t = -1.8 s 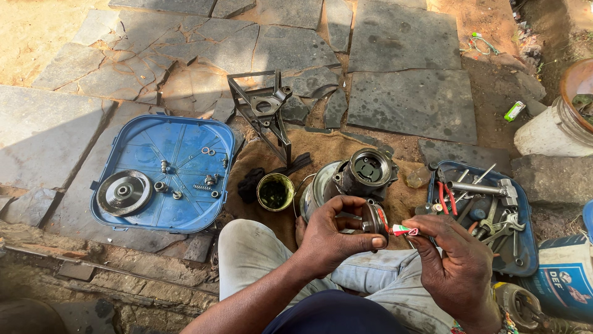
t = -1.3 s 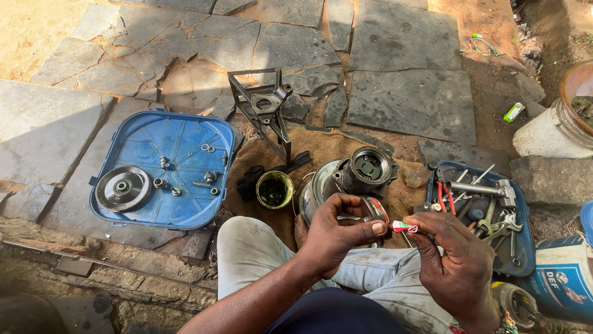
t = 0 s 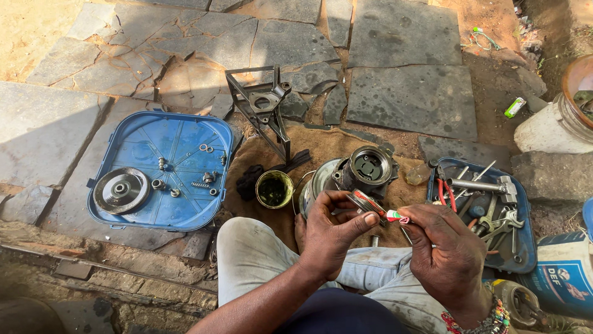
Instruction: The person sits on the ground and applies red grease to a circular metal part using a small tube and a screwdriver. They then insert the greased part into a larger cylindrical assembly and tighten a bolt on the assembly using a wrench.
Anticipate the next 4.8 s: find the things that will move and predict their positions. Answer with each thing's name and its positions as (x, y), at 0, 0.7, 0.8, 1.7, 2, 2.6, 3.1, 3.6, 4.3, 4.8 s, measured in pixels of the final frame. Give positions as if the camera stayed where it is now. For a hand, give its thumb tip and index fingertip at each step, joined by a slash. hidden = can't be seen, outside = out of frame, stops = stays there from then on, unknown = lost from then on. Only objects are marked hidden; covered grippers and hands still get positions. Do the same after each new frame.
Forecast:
round threaded metal cap: (367, 206) (368, 204) (366, 204) (323, 212) (320, 230) (371, 237) (387, 269) (383, 276) stops
small red and white grease tube: (397, 217) (404, 215) (403, 216) (561, 206) (524, 207) (479, 208) (407, 227) (387, 234) stops
left hand: (371, 217)/(353, 194) (339, 195)/(366, 197) (338, 194)/(367, 197) (296, 204)/(322, 197) (295, 219)/(322, 209) (370, 262)/(364, 212) (386, 304)/(392, 237) (378, 312)/(392, 245) (379, 315)/(391, 249) (378, 315)/(388, 249)
right hand: (402, 221)/(406, 208) (409, 221)/(410, 209) (408, 222)/(407, 210) (563, 207)/(552, 203) (533, 202)/(531, 199) (491, 213)/(481, 207) (420, 233)/(416, 218) (393, 245)/(393, 229) (392, 247)/(391, 233) (395, 245)/(400, 231)

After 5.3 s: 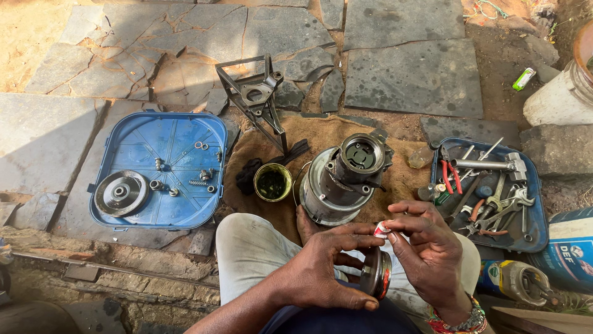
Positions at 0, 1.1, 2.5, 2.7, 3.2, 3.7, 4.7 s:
round threaded metal cap: (376, 275) (372, 264) (367, 249) (374, 251) (362, 255) (385, 253) (391, 256)
small red and white grease tube: (382, 230) (379, 224) (376, 212) (382, 213) (367, 213) (392, 213) (399, 216)
left hand: (372, 309)/(385, 242) (369, 294)/(379, 235) (362, 279)/(370, 224) (370, 280)/(375, 225) (355, 275)/(355, 220) (372, 281)/(380, 217) (385, 278)/(382, 222)
right hand: (392, 235)/(389, 224) (411, 232)/(411, 212) (518, 250)/(513, 243) (474, 265)/(472, 255) (436, 280)/(448, 281) (448, 277)/(454, 279) (445, 281)/(445, 292)

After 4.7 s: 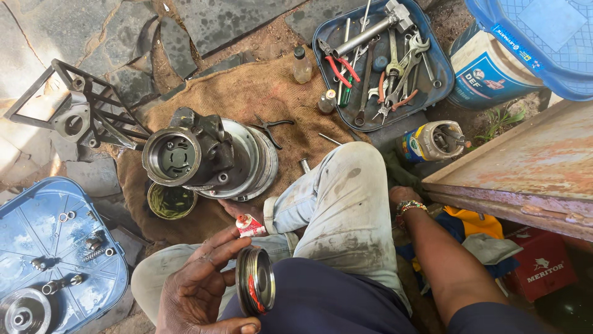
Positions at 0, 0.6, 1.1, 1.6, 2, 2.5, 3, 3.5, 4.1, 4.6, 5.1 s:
round threaded metal cap: (255, 281) (251, 295) outside (193, 315) (196, 323) (190, 329) (189, 333) (194, 328) (200, 300) (195, 268) (183, 260)
small red and white grease tube: (249, 225) (241, 238) (230, 257) (256, 236) (222, 264) (219, 272) (224, 257) (220, 259) (208, 271) (179, 302) (187, 280)
left hand: (252, 317)/(233, 246) outside/(248, 249) outside/(217, 289) outside/(182, 270) outside/(178, 283) outside/(177, 287) outside/(173, 294) outside/(185, 281) outside/(195, 261) (187, 289)/(189, 245) (152, 274)/(179, 261)
right hand: (393, 183)/(398, 190) (361, 181)/(355, 169) (264, 242)/(252, 226) (266, 240)/(252, 228) (228, 269)/(220, 262) (220, 279)/(220, 266) (226, 264)/(226, 251) (221, 264)/(222, 253) (210, 279)/(209, 263) (178, 304)/(179, 290) (184, 283)/(191, 268)

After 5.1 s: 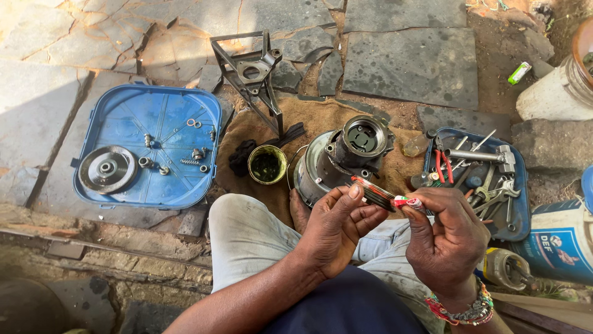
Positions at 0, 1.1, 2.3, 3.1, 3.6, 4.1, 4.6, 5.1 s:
round threaded metal cap: (374, 194) (363, 187) (355, 184) (350, 187) (373, 221) (396, 255) (401, 252) (395, 242)
small red and white grease tube: (405, 202) (406, 192) (397, 188) (401, 186) (408, 209) (437, 223) (417, 250) (418, 254)
left hand: (352, 189)/(359, 195) (328, 178)/(372, 183) (319, 177)/(369, 182) (317, 177)/(367, 176) (342, 228)/(382, 184) (376, 284)/(399, 240) (376, 261)/(409, 262) (379, 264)/(403, 250)
right hand: (405, 202)/(414, 196) (402, 193)/(411, 190) (395, 191)/(406, 184) (399, 191)/(406, 185) (412, 216)/(403, 212) (441, 230)/(433, 222) (423, 259)/(424, 238) (423, 258)/(426, 244)

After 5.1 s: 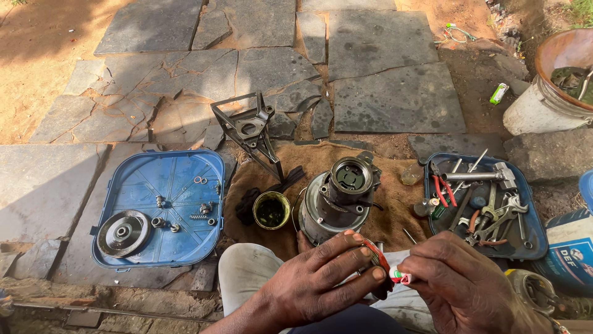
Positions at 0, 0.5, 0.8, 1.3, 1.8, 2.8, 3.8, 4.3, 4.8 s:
round threaded metal cap: (376, 266) (375, 256) (354, 239) (359, 250) (342, 254) (371, 262) (340, 240) (345, 243) (344, 245)
small red and white grease tube: (399, 276) (416, 247) (506, 242) outside outside hidden hidden hidden hidden
left hand: (367, 291)/(381, 274) (369, 276)/(372, 249) (360, 279)/(343, 212) (335, 246)/(367, 229) (314, 234)/(349, 237) (347, 240)/(372, 249) (343, 249)/(337, 228) (346, 252)/(343, 231) (344, 254)/(344, 228)
right hand: (405, 279)/(404, 265) (422, 254)/(421, 241) (520, 254)/(511, 231) outside outside (497, 319)/(499, 311) (378, 291)/(369, 245) (372, 276)/(359, 233) (369, 282)/(362, 233)

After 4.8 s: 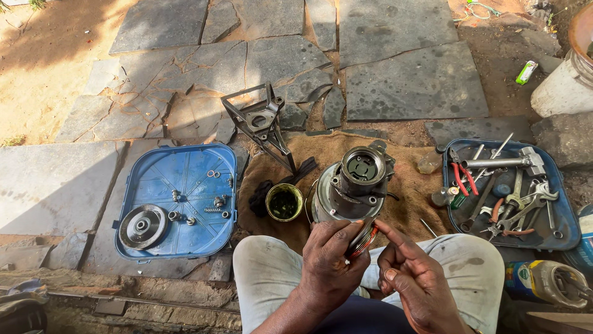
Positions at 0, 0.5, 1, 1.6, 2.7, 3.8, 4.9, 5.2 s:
left hand: (361, 248)/(361, 222) (366, 252)/(360, 221) (364, 252)/(361, 219) (364, 253)/(362, 220) (358, 247)/(356, 221) (360, 247)/(353, 231) stops
right hand: (388, 276)/(380, 226) (381, 281)/(369, 240) (384, 268)/(376, 225) (388, 268)/(371, 236) (385, 251)/(378, 222) (380, 254)/(373, 222) (392, 251)/(373, 228) (387, 258)/(371, 225)

